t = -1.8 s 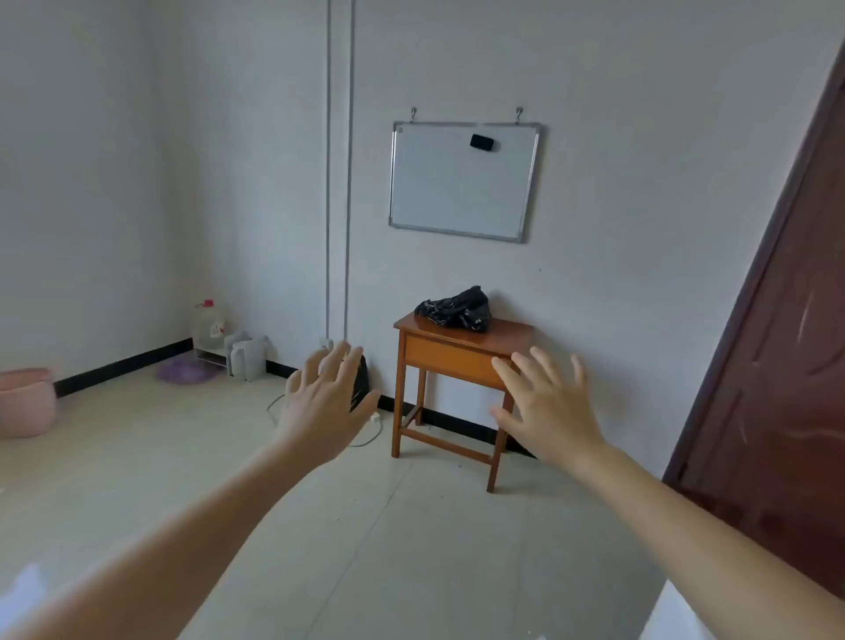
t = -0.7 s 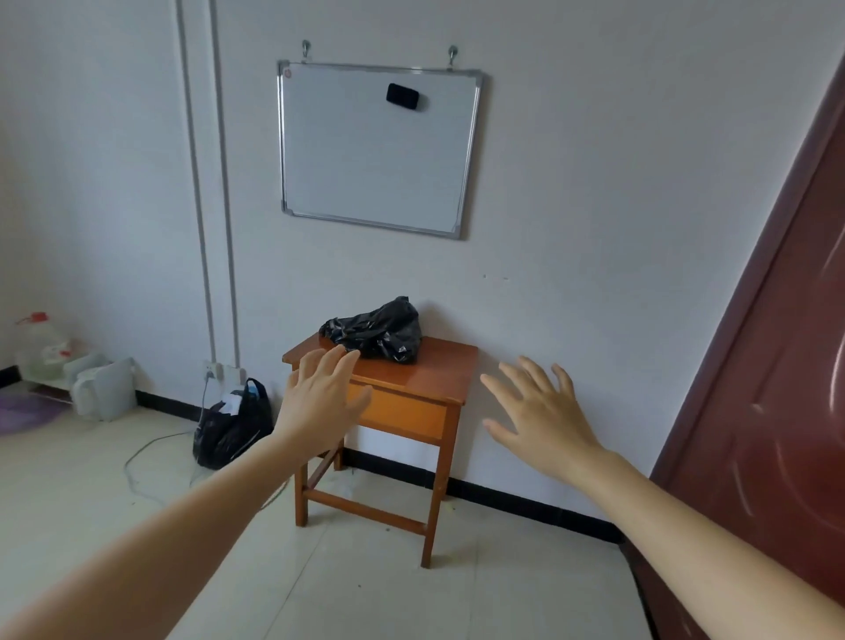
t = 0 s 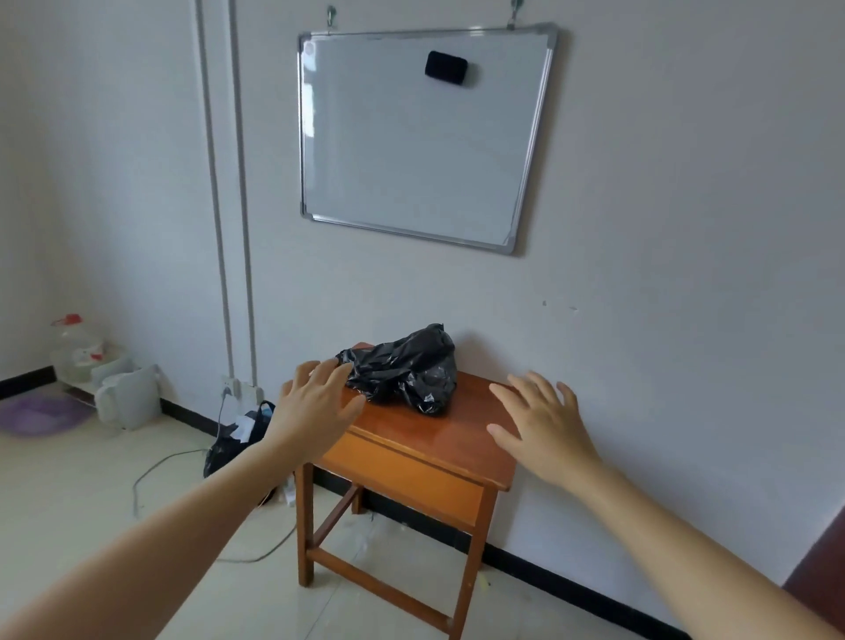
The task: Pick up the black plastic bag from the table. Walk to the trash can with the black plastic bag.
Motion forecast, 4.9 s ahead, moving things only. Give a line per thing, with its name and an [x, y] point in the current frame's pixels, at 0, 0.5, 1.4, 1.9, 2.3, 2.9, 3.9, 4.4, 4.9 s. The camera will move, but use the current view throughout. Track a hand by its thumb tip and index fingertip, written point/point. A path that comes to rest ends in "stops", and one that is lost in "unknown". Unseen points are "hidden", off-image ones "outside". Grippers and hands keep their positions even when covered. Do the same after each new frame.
black plastic bag: [404, 371] [404, 371] [404, 368] [402, 380] [385, 391] [339, 457] [51, 513] outside outside
left hand: [358, 394]/[349, 358] [413, 381]/[401, 361] [397, 384]/[387, 343] [401, 386]/[393, 373] [391, 385]/[380, 377] [329, 438]/[328, 435] [0, 481]/[3, 480] outside outside
right hand: [487, 420]/[490, 378] [490, 384]/[488, 360] [413, 350]/[414, 327] [411, 384]/[410, 364] [406, 376]/[397, 369] [355, 414]/[341, 411] [78, 446]/[64, 445] outside outside

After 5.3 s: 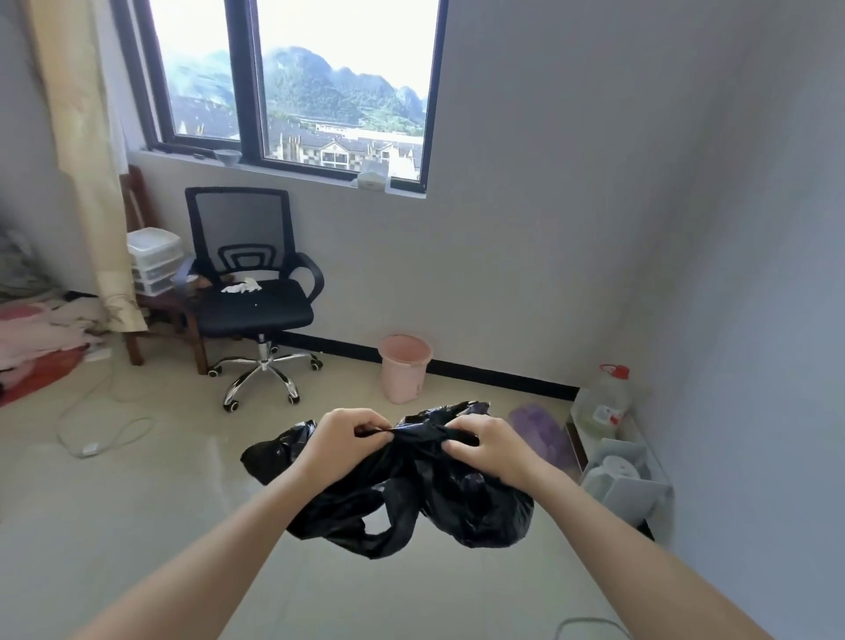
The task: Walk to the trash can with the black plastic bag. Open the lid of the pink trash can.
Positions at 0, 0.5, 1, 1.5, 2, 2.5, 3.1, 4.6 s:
black plastic bag: [403, 476] [384, 392] [382, 339] [373, 320] [377, 308] [399, 324] [405, 370] [401, 368]
left hand: [387, 436]/[393, 434] [373, 358]/[376, 356] [373, 310]/[376, 308] [367, 295]/[369, 294] [372, 287]/[374, 286] [387, 305]/[388, 307] [394, 368]/[397, 363] [388, 364]/[376, 360]
right hand: [441, 442]/[437, 432] [413, 362]/[411, 359] [402, 314]/[401, 314] [391, 298]/[389, 299] [395, 294]/[394, 296] [414, 309]/[412, 312] [420, 364]/[417, 366] [420, 364]/[428, 361]

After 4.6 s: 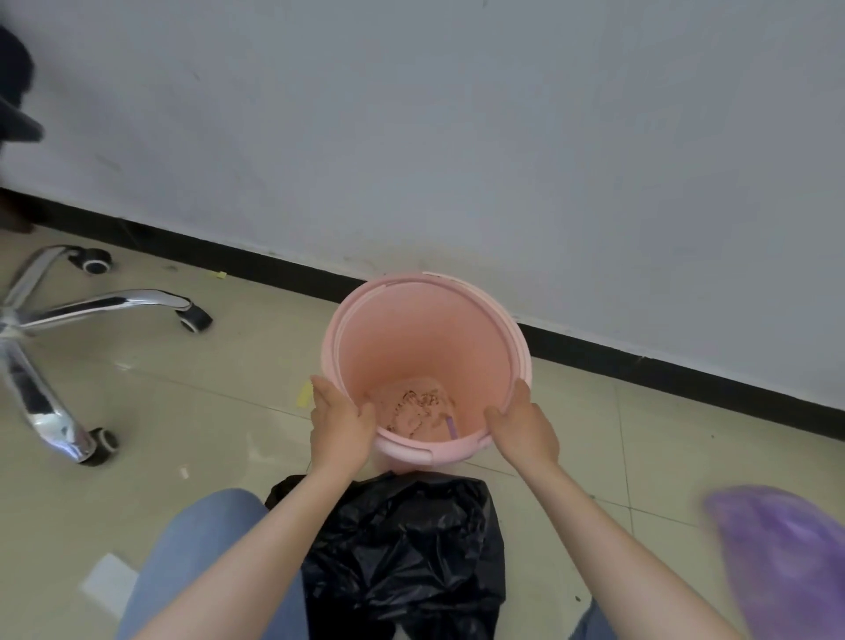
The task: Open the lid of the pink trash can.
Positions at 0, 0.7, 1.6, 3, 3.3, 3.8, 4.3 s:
pink trash can with hinged ring lid: [425, 369] [432, 376] [437, 382] [432, 362] [437, 339] [442, 338] [469, 342]
left hand: [361, 404]/[319, 376] [363, 389]/[318, 377] [351, 380]/[352, 373] [357, 374]/[364, 367] [365, 363]/[374, 357] [370, 357]/[373, 352] [370, 419]/[370, 418]
right hand: [488, 404]/[515, 384] [496, 410]/[534, 360] [458, 463]/[452, 427] [488, 224]/[488, 195] [513, 137]/[526, 87] [502, 219]/[521, 164] [469, 388]/[459, 354]

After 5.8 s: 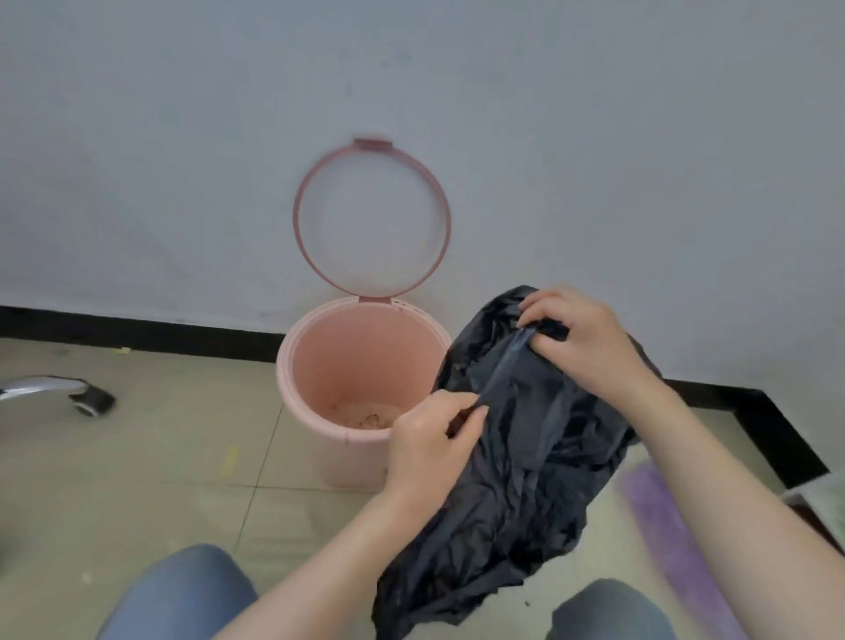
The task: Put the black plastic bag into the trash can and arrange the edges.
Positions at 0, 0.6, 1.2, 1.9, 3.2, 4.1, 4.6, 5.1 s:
black plastic bag: [522, 455] [421, 429] [433, 434] [402, 452] [346, 396] [351, 379] [344, 364] [368, 377]
left hand: [480, 405]/[478, 395] [372, 394]/[347, 366] [389, 403]/[362, 365] [364, 405]/[345, 426] [331, 371]/[307, 339] [284, 311]/[296, 327] [315, 361]/[260, 327] [319, 453]/[344, 384]
right hand: [531, 336]/[518, 327] [437, 321]/[418, 291] [483, 348]/[518, 318] [390, 378]/[379, 373] [391, 375]/[380, 359] [389, 420]/[393, 389] [410, 431]/[394, 362] [439, 407]/[411, 385]

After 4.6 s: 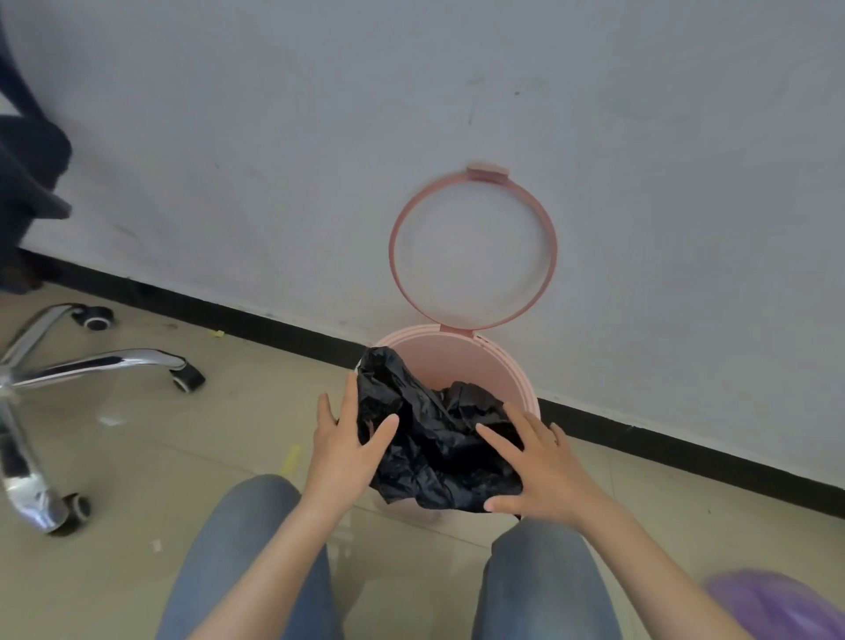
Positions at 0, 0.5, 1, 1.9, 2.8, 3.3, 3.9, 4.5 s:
black plastic bag: [433, 442] [449, 446] [444, 410] [442, 394] [431, 391] [440, 390] [446, 409] [451, 409]
left hand: [396, 411]/[348, 364] [383, 502]/[419, 434] [426, 415]/[423, 367] [451, 463]/[455, 423] [418, 441]/[437, 436] [405, 430]/[403, 423] [413, 487]/[369, 478] [465, 497]/[468, 451]
right hand: [482, 503]/[474, 421] [515, 480]/[487, 446] [490, 438]/[485, 434] [545, 377]/[535, 378] [508, 414]/[471, 372] [562, 441]/[538, 430] [576, 506]/[533, 479] [553, 497]/[531, 481]

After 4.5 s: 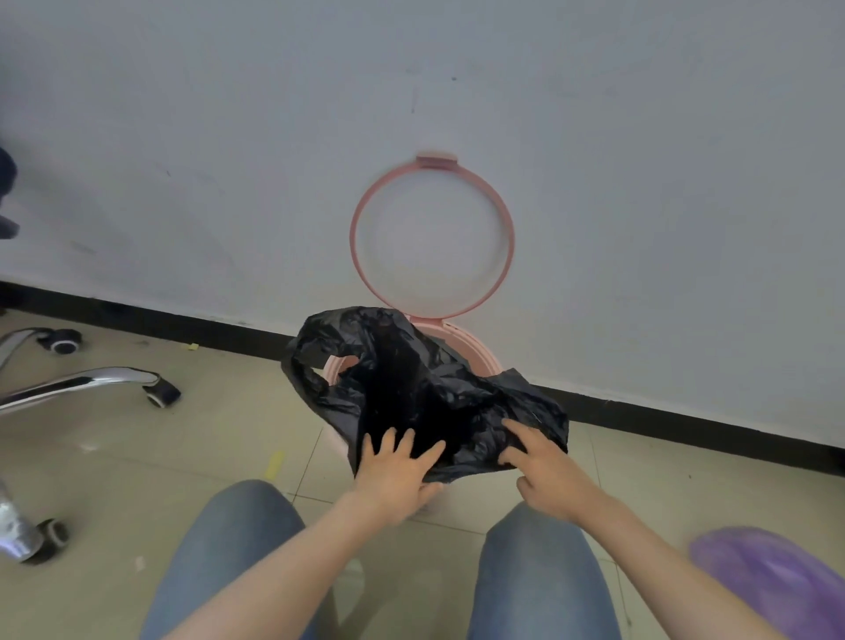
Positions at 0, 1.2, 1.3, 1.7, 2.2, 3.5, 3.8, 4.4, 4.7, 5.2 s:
black plastic bag: [420, 396] [411, 390] [409, 394] [398, 402] [399, 419] [401, 407] [407, 406] [410, 468] [411, 488] [414, 485]
pink trash can with hinged ring lid: [420, 422] [420, 422] [420, 422] [420, 422] [420, 422] [420, 422] [420, 422] [400, 428] [401, 436] [404, 436]
left hand: [438, 481]/[440, 436] [390, 409]/[353, 359] [377, 423]/[330, 378] [387, 438]/[308, 413] [396, 479]/[317, 425] [347, 508]/[344, 436] [368, 384]/[334, 335] [352, 449]/[320, 427] [323, 400]/[319, 386] [330, 404]/[334, 408]
right hand: [524, 472]/[503, 459] [474, 437]/[492, 386] [476, 439]/[489, 385] [475, 432]/[484, 380] [462, 450]/[492, 395] [467, 454]/[480, 430] [473, 400]/[485, 360] [488, 453]/[488, 392] [498, 399]/[495, 380] [478, 389]/[473, 393]

